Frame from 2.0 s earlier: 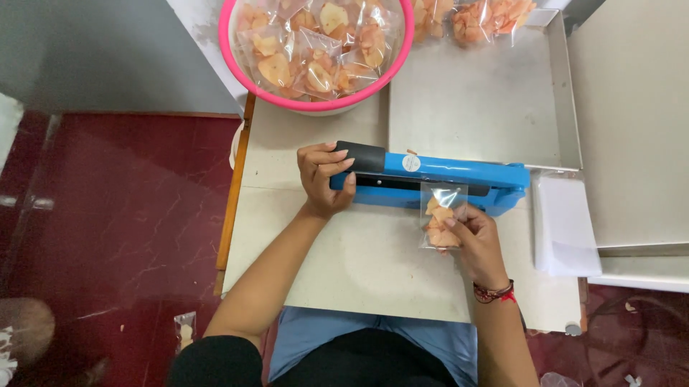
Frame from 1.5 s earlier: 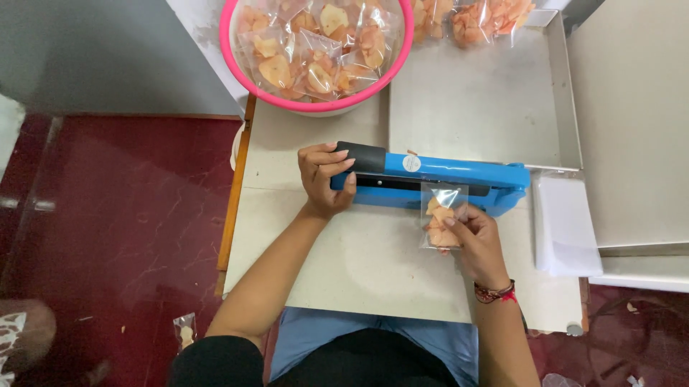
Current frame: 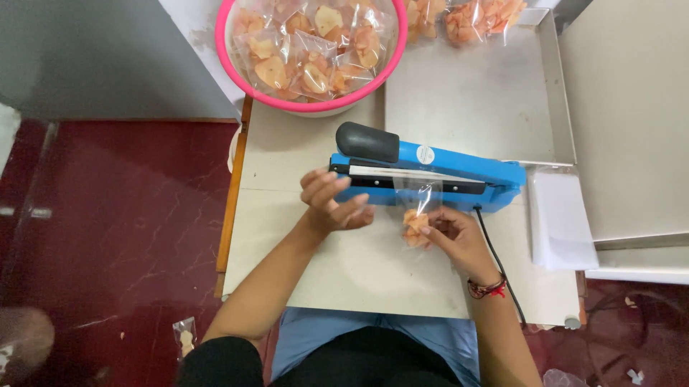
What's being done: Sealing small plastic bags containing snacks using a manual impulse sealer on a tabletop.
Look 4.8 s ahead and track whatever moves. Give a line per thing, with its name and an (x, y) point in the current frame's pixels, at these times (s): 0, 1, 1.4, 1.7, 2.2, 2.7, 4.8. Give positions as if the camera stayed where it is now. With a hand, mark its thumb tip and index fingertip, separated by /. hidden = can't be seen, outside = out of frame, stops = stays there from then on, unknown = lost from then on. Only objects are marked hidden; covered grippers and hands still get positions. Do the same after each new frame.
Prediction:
small clear bag of orange chips: (418, 215) (418, 214) (417, 223) (418, 223) (420, 222) (417, 223) (260, 104)
left hand: (373, 213)/(365, 196) (412, 222)/(412, 217) (415, 227)/(415, 220) (417, 227)/(416, 222) (415, 225)/(413, 221) (408, 217)/(405, 215) (317, 102)/(260, 70)
right hand: (418, 227)/(419, 224) (426, 231)/(433, 201) (427, 227)/(423, 221) (430, 227)/(427, 223) (440, 222)/(433, 222) (445, 221)/(435, 221) (430, 249)/(423, 213)

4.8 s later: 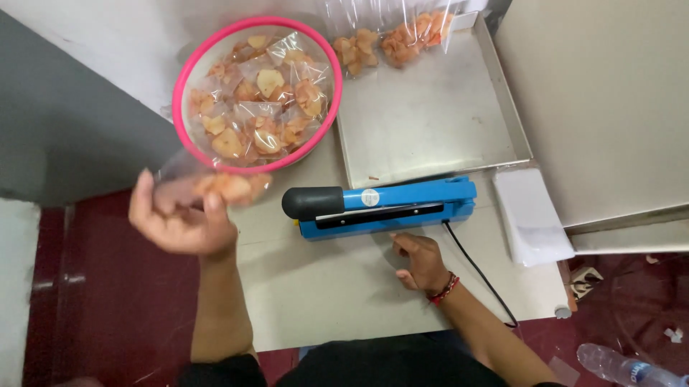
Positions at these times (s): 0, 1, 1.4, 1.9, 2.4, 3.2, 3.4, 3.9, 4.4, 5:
small clear bag of orange chips: (215, 185) (222, 89) (231, 94) stops
small clear bag of orange chips: (434, 24) (434, 24) (434, 24) (434, 24) (433, 25) (464, 85) (465, 101) (459, 136) (444, 208) (411, 260)
left hand: (256, 183)/(188, 187) (232, 94)/(220, 77) (388, 305)/(390, 290) (413, 284)/(413, 279) (411, 278)/(416, 271) (410, 273)/(414, 267) (410, 274)/(413, 269) (411, 275)/(419, 264) (408, 273)/(417, 255) (401, 261)/(418, 258)
right hand: (401, 275)/(391, 241) (390, 270)/(384, 250) (423, 260)/(424, 239) (466, 52)/(466, 52) (448, 23)/(447, 14) (483, 71)/(497, 56) (486, 87)/(499, 73) (478, 119)/(485, 111) (460, 202)/(470, 202) (419, 250)/(415, 244)

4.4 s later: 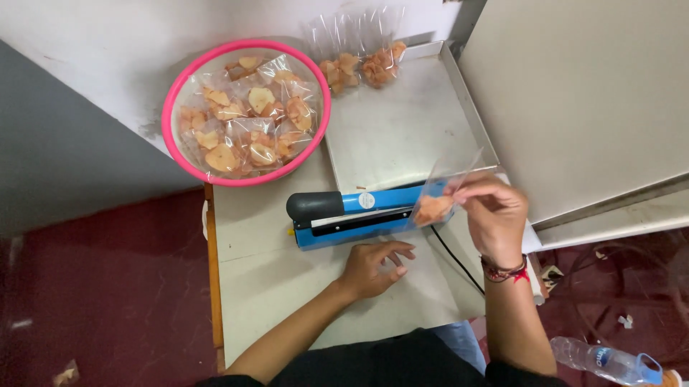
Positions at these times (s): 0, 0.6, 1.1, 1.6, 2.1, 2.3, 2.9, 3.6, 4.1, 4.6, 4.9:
small clear bag of orange chips: (438, 200) (406, 252) (402, 250) (396, 248) (394, 250) (397, 246) (402, 241) (408, 234) stops
left hand: (405, 266)/(411, 250) (397, 256)/(411, 253) (390, 244)/(397, 266) (381, 232)/(387, 260) (380, 232)/(386, 260) (382, 234)/(382, 262) (324, 232)/(321, 208) (319, 242)/(312, 218) (313, 240)/(310, 219) stops
right hand: (451, 194)/(460, 193) (414, 244)/(409, 239) (412, 239)/(405, 232) (405, 245)/(404, 222) (397, 271)/(392, 237) (403, 267)/(397, 237) (406, 260)/(400, 236) (414, 253)/(410, 231) stops

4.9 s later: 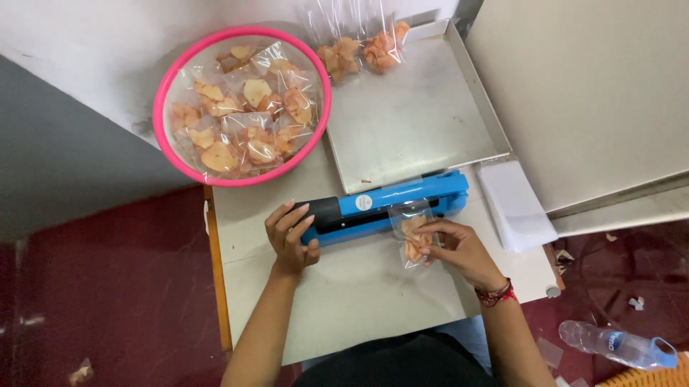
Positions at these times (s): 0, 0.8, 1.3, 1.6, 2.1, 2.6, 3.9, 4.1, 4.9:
right hand: (419, 250)/(414, 228) (425, 251)/(440, 227) (424, 251)/(438, 232) (421, 254)/(435, 229) (423, 253)/(435, 225) (423, 254)/(424, 222) (417, 255)/(409, 232) (417, 255)/(410, 228) (416, 248)/(410, 233)

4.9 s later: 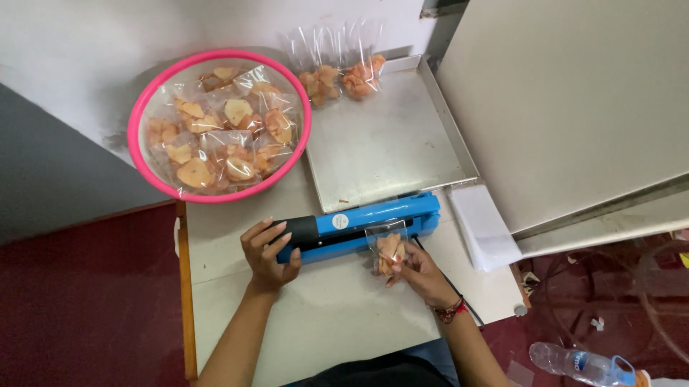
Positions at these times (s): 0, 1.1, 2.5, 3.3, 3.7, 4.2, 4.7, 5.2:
small clear bag of orange chips: (389, 248) (387, 248) (393, 251) (381, 274) (384, 277) (380, 266) (382, 272) (382, 278)
left hand: (298, 251)/(289, 238) (298, 248)/(289, 236) (306, 251)/(279, 245) (361, 279)/(368, 257) (365, 286)/(368, 262) (364, 280)/(370, 264) (368, 280)/(372, 268) (373, 285)/(375, 278)
right hand: (390, 266)/(384, 252) (390, 265)/(383, 246) (396, 264)/(389, 253) (379, 288)/(374, 277) (379, 287)/(371, 273) (371, 289)/(374, 272) (385, 284)/(386, 268) (387, 282)/(383, 276)

